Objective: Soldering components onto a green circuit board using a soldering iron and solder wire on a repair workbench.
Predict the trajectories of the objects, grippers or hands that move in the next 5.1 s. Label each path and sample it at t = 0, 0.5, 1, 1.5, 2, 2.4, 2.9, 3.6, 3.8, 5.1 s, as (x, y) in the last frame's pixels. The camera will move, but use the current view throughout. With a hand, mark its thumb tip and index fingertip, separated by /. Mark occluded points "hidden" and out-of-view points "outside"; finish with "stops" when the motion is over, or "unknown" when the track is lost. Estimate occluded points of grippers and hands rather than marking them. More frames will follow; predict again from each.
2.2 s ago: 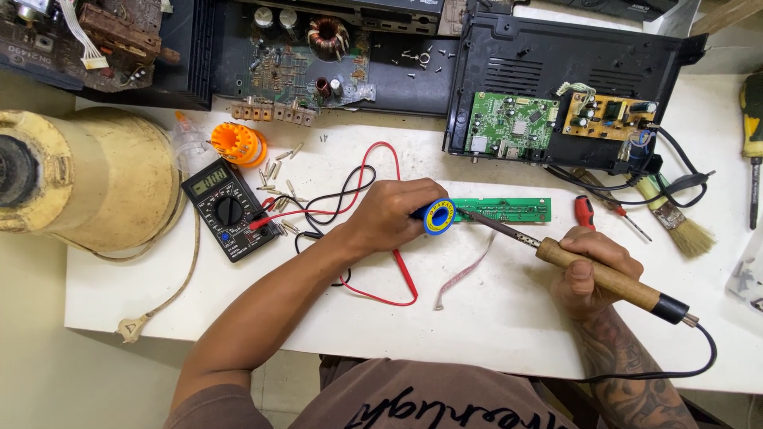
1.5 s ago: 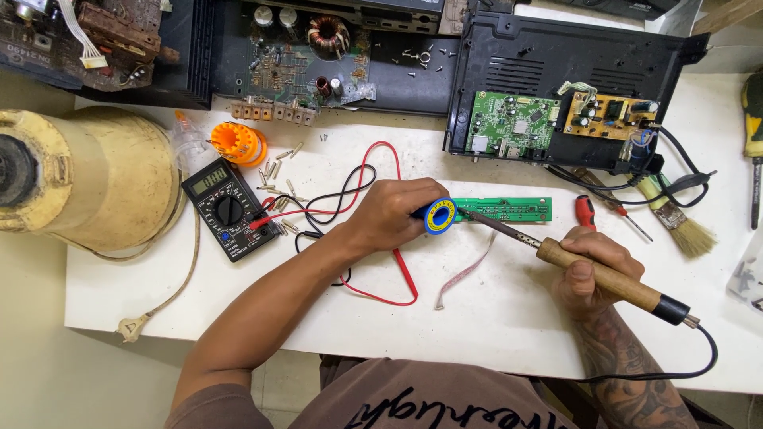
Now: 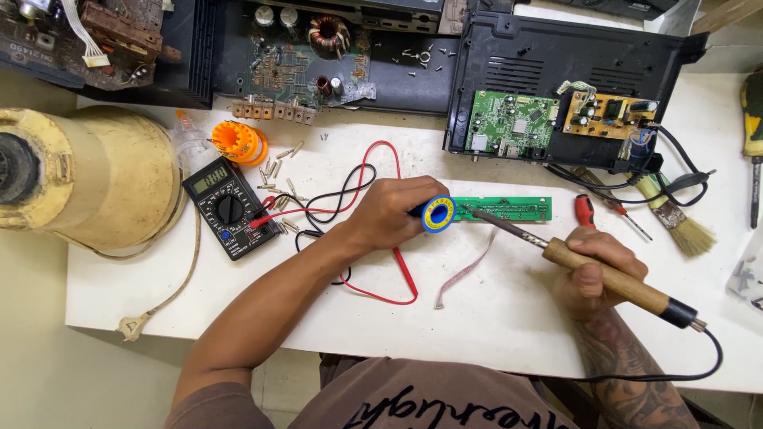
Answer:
blue and yellow solder wire spool: (436, 213) (417, 217) (422, 215) (423, 215) (424, 215) (424, 214) (424, 214) (425, 213) stops
wooden-handled soldering iron: (585, 267) (580, 271) (567, 273) stops
left hand: (440, 210)/(446, 203) (420, 213)/(429, 207) (428, 213)/(432, 206) stops
right hand: (594, 267)/(580, 245) (584, 274)/(574, 253) (567, 270)/(560, 252) stops

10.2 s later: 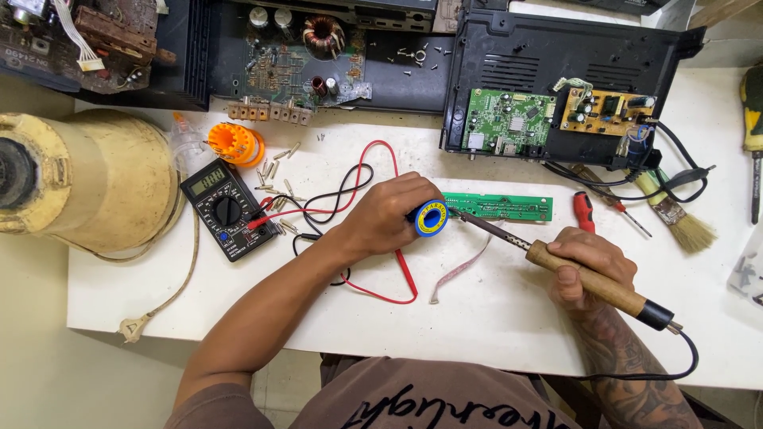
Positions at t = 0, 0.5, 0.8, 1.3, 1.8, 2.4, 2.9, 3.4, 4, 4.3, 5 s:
blue and yellow solder wire spool: (430, 218) (430, 218) (430, 218) (431, 218) (431, 218) (433, 218) (440, 267) (448, 266) (452, 263) (448, 258) (443, 264)
wooden-handled soldering iron: (565, 267) (566, 267) (566, 268) (566, 267) (566, 267) (566, 266) (590, 266) (540, 262) (550, 253) (551, 245) (547, 240)
left hand: (425, 213)/(442, 203) (423, 212)/(442, 204) (424, 213)/(442, 203) (423, 211)/(441, 203) (424, 210)/(442, 204) (421, 210)/(443, 203) (447, 299)/(468, 270) (467, 285)/(477, 266) (466, 293)/(480, 268) (460, 280)/(472, 260) (467, 281)/(471, 267)
right hand: (567, 265)/(558, 246) (568, 265)/(557, 246) (569, 265)/(558, 247) (568, 265)/(558, 246) (568, 265)/(559, 247) (569, 266)/(558, 245) (543, 306)/(549, 301) (482, 288)/(502, 299) (490, 279)/(512, 285) (491, 278)/(519, 285) (493, 280)/(521, 280)

